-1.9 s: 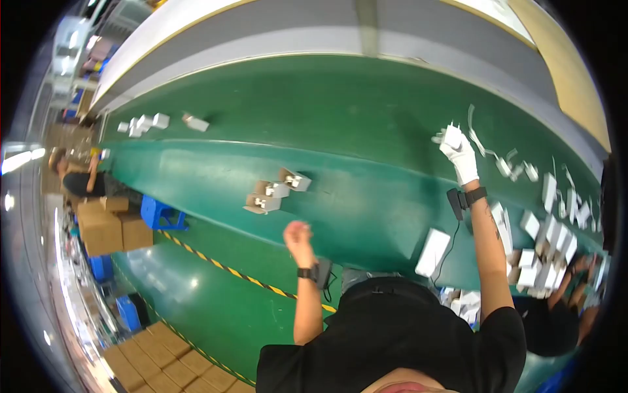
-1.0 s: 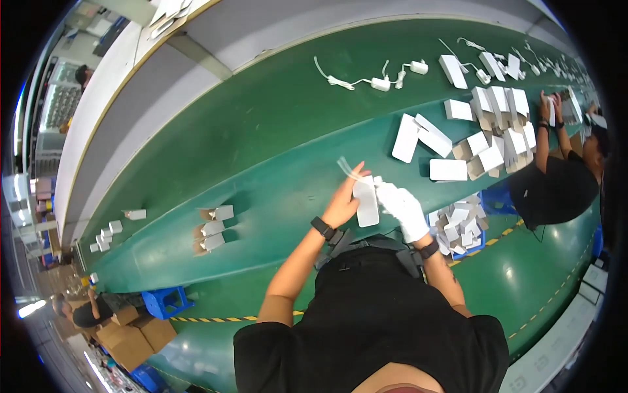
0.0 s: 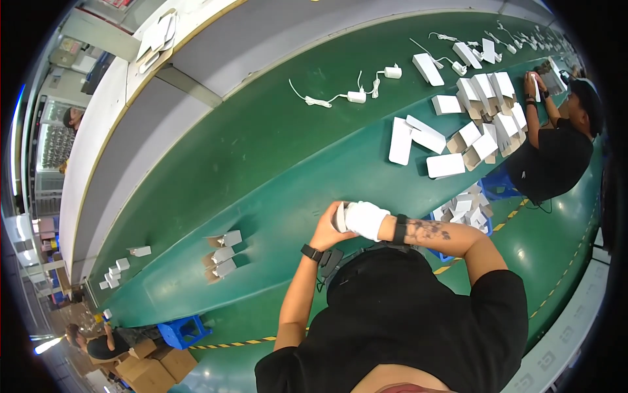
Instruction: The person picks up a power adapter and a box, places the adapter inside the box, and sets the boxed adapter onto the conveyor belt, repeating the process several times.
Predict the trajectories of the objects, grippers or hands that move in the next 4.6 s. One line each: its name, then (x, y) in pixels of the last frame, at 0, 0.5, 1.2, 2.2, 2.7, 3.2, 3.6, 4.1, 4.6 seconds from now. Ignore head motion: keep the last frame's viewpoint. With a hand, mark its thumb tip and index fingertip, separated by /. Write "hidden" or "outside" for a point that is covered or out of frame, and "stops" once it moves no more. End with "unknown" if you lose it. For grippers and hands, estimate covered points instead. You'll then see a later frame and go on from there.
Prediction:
small white carton: (341, 217) (245, 249) stops
white power adapter with cable: (356, 96) (349, 98) (374, 211) (438, 165) (485, 152) (470, 144) (432, 186) (271, 261) hidden
small white carton: (400, 140) (400, 140) (400, 140) (400, 140) (400, 140) (405, 164) (397, 192) (279, 258) (247, 257)
white power adapter with cable: (392, 72) (392, 72) (392, 72) (392, 72) (392, 72) (392, 72) (392, 72) (392, 72) (353, 99)
left hand: (356, 235)/(346, 204) (248, 249)/(231, 255) (347, 195)/(356, 191) (404, 170)/(385, 146) (383, 171)/(366, 140) (415, 178)/(406, 148) (413, 205)/(394, 174) (281, 254)/(269, 258) (256, 269)/(243, 281)
right hand: (352, 227)/(352, 221) (353, 105)/(356, 93) (377, 222)/(373, 214) (426, 177)/(421, 167) (468, 163)/(454, 155) (457, 154)/(432, 149) (416, 191)/(411, 185) (381, 132)/(375, 110) (347, 104)/(352, 104)

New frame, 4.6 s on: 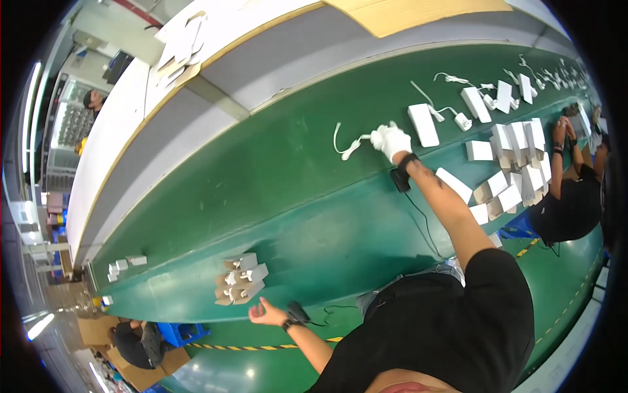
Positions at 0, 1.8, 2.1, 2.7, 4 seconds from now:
white power adapter with cable: (381, 138) (482, 166) (455, 191) (329, 273) hidden
small white carton: (423, 125) (417, 165) (429, 191) (336, 268) hidden
white power adapter with cable: (462, 121) (462, 121) (462, 121) (462, 121) (455, 197)
left hand: (263, 296)/(249, 306) (412, 177)/(412, 148) (434, 215)/(433, 175) (341, 262)/(323, 260) (441, 187)/(448, 182)
right hand: (372, 138)/(377, 137) (492, 172)/(469, 163) (448, 201)/(445, 191) (424, 221)/(416, 214) (489, 190)/(476, 177)

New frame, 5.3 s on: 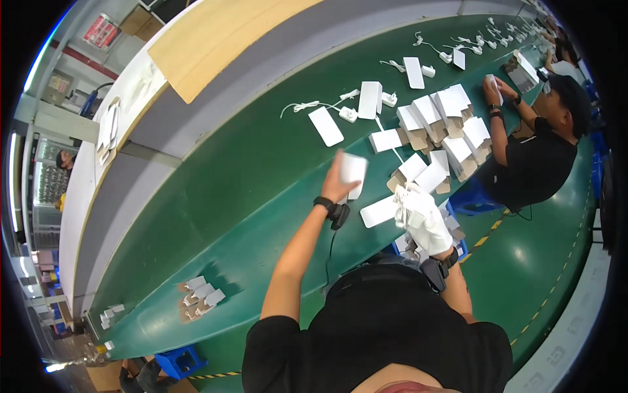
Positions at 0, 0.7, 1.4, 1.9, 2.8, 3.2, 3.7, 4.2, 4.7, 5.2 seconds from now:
white power adapter with cable: (407, 201) (361, 200) (329, 208) (343, 218) (343, 211) (338, 216) (315, 240) (318, 250) (244, 325) hidden
small white carton: (352, 175) (332, 208) (317, 222) (329, 233) (328, 229) (318, 236) (289, 262) (280, 279) (235, 320) (211, 311)
white power adapter with cable: (347, 114) (347, 114) (347, 114) (347, 114) (347, 114) (347, 114) (347, 114) (347, 114) (347, 114) (272, 147)
left hand: (352, 176)/(340, 153) (319, 216)/(311, 195) (336, 234)/(313, 207) (340, 243)/(317, 217) (331, 232)/(312, 218) (328, 237)/(304, 227) (305, 262)/(284, 255) (300, 273)/(279, 270) (242, 310)/(234, 325) (227, 314)/(220, 332)
right hand: (423, 206)/(405, 193) (354, 214)/(351, 199) (345, 226)/(331, 216) (345, 226)/(337, 219) (344, 229)/(341, 229) (329, 241)/(321, 238) (313, 256)/(316, 248) (302, 270)/(302, 264) (272, 249)/(266, 241) (302, 149)/(305, 136)

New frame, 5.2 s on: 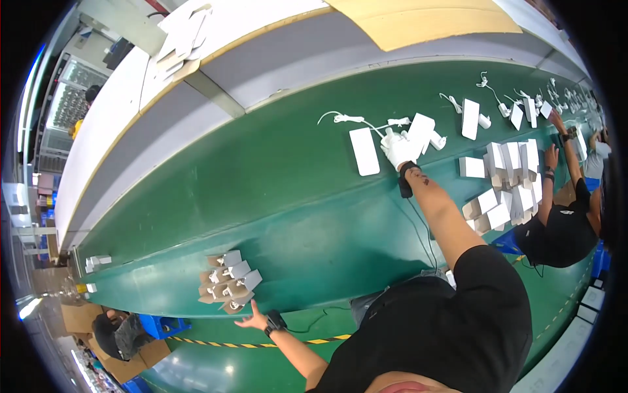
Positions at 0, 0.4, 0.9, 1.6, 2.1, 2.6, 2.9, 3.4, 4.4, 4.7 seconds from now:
white power adapter with cable: (391, 140) (396, 156) (434, 193) (359, 204) (393, 185) (368, 203) (387, 216) (279, 294) hidden hidden
small white carton: (364, 151) (364, 151) (364, 151) (364, 151) (332, 165) (371, 206) (388, 231) (287, 299) (261, 293) (261, 293)
white power adapter with cable: (437, 140) (437, 140) (437, 140) (437, 140) (437, 140) (437, 140) (437, 140) (437, 140) (414, 125) (422, 201)
left hand: (248, 302)/(233, 319) (340, 249)/(370, 239) (406, 212)/(409, 201) (379, 202)/(391, 185) (334, 167)/(346, 149) (387, 225)/(378, 192) (405, 248)/(384, 218) (289, 291)/(274, 298) (401, 220)/(422, 224) (402, 192)/(419, 187)
right hand: (382, 145)/(387, 133) (408, 166)/(406, 153) (468, 198)/(460, 190) (385, 220)/(388, 202) (421, 175)/(407, 165) (411, 204)/(397, 200) (402, 236)/(399, 229) (403, 205)/(400, 195) (426, 130)/(431, 123) (460, 209)/(448, 189)

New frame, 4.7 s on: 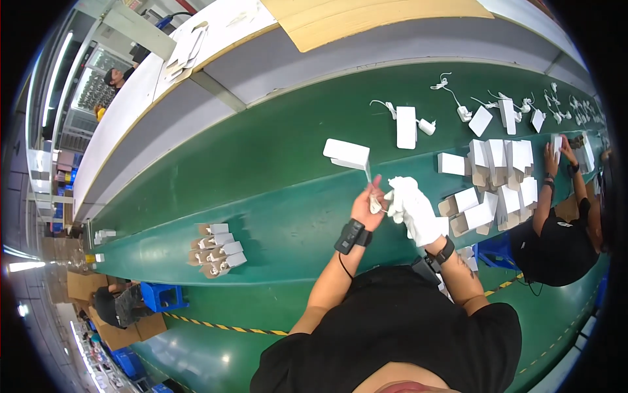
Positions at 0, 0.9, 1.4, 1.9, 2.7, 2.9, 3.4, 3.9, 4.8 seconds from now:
white power adapter with cable: (394, 199) (414, 188) (408, 206) (386, 214) hidden hidden hidden hidden hidden
small white carton: (346, 153) (351, 134) (369, 191) (367, 215) (234, 233) (237, 238) (253, 231) stops
white power adapter with cable: (427, 127) (427, 127) (427, 127) (427, 127) (427, 127) (427, 127) (419, 119) (478, 195) (456, 155)
small white carton: (406, 127) (406, 127) (406, 127) (406, 127) (406, 127) (406, 127) (406, 127) (406, 127) (393, 141)
left hand: (361, 184)/(378, 181) (357, 148)/(335, 143) (363, 204)/(378, 173) (372, 239)/(364, 202) (246, 229)/(225, 234) (242, 236)/(221, 238) (315, 216)/(305, 206) (403, 159)/(420, 171) (400, 149)/(404, 142)
right hand: (399, 199)/(392, 180) (431, 184)/(414, 177) (424, 195)/(400, 203) (384, 221)/(382, 214) (421, 211)/(423, 205) (426, 166)/(433, 154) (414, 123)/(420, 122) (454, 202)/(457, 192) (432, 177)/(431, 171)

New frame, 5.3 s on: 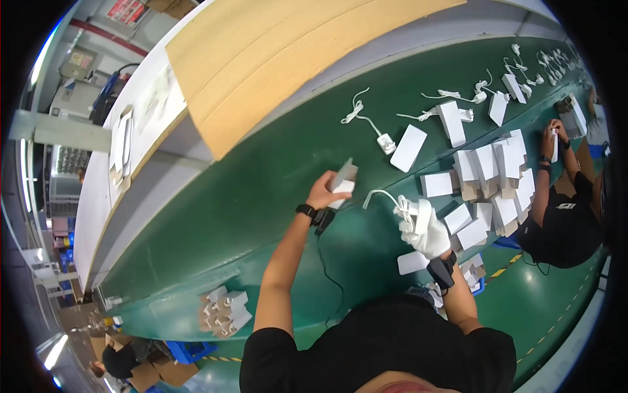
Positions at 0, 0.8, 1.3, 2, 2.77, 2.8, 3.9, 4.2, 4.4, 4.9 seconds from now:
white power adapter with cable: (412, 218) (377, 261) (356, 268) (335, 284) hidden hidden (260, 305) (254, 309) (248, 308) hidden
small white carton: (342, 184) (356, 265) (342, 284) (326, 295) (328, 297) (328, 298) (245, 315) (242, 320) (240, 319) (236, 333)
white power adapter with cable: (386, 143) (386, 143) (386, 143) (386, 143) (386, 143) (386, 143) (370, 130) (366, 137) (368, 154) (362, 273)
left hand: (345, 201)/(342, 178) (363, 283)/(348, 250) (358, 288)/(338, 269) (348, 285)/(326, 279) (352, 284)/(334, 273) (352, 284)/(334, 273) (261, 298)/(255, 322) (257, 297)/(249, 323) (255, 302)/(250, 324) (310, 266)/(320, 260)
right hand: (436, 209)/(404, 199) (373, 277)/(368, 264) (352, 274)/(353, 268) (340, 289)/(340, 286) (346, 285)/(347, 284) (346, 285)/(347, 283) (358, 140)/(363, 130) (354, 138)/(356, 132) (360, 150)/(356, 139) (362, 279)/(351, 263)

